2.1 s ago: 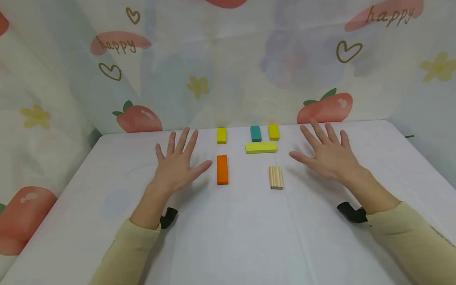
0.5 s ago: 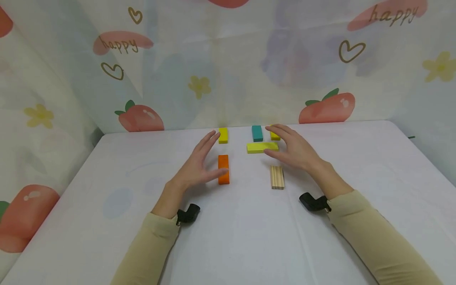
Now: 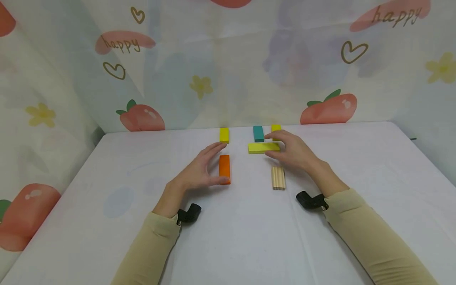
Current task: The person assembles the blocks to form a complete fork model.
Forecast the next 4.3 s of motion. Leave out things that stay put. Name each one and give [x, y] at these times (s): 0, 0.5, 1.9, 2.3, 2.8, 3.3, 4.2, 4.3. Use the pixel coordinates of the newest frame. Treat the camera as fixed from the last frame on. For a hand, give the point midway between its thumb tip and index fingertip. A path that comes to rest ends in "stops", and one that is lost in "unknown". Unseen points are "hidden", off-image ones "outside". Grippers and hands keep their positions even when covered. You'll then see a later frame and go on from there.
long orange block: [225, 169] [225, 169] hidden [229, 169] [237, 169] [243, 170] [248, 170] [248, 170]
long yellow block: [264, 148] [264, 148] [263, 148] [260, 147] [256, 146] [253, 146] [248, 149] [248, 149]
right hand: [274, 146] [276, 150] [278, 149] [275, 148] [271, 147] [268, 147] [263, 150] [263, 150]

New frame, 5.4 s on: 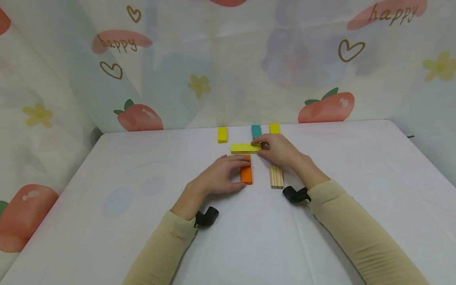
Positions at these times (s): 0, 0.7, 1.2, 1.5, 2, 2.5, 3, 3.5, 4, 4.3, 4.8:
right hand: [263, 148] [263, 149] [262, 150] [262, 151] [262, 150] [262, 151] [264, 148] [268, 148] [272, 154] [276, 159] [281, 169]

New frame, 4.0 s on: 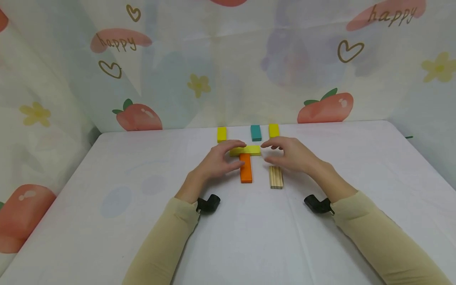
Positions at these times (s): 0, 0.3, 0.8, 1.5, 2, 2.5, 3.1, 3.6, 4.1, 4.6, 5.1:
striped natural wood block: [276, 177] [276, 177] [276, 177] [276, 177] [276, 178] [272, 176] [266, 177] [261, 179] [256, 185] [252, 191] [250, 196]
right hand: [272, 154] [275, 159] [280, 169] [281, 179] [280, 178] [278, 177] [272, 178] [267, 181] [262, 186] [258, 193] [256, 198]

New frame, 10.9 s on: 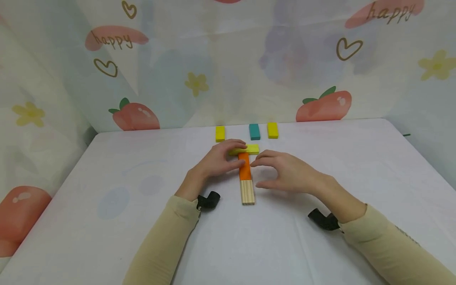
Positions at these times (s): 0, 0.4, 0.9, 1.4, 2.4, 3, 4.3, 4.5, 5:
short yellow block: [273, 131] [273, 131] [273, 131] [273, 131] [273, 131] [271, 131] [263, 134] [262, 135] [259, 136]
left hand: [254, 156] [255, 158] [256, 164] stops
right hand: [262, 177] [266, 162] [269, 144] [272, 133] [278, 132] [278, 132] [270, 135] [269, 135] [266, 137]

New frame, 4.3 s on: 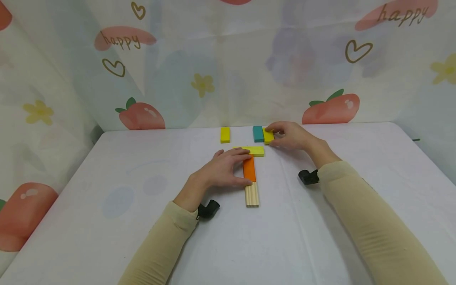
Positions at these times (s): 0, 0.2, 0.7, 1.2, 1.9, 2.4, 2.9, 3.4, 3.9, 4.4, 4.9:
right hand: [275, 137] [274, 137] [272, 138] [271, 140] [270, 140] [270, 141] [271, 138] [266, 133] [261, 133] [258, 135] [257, 136]

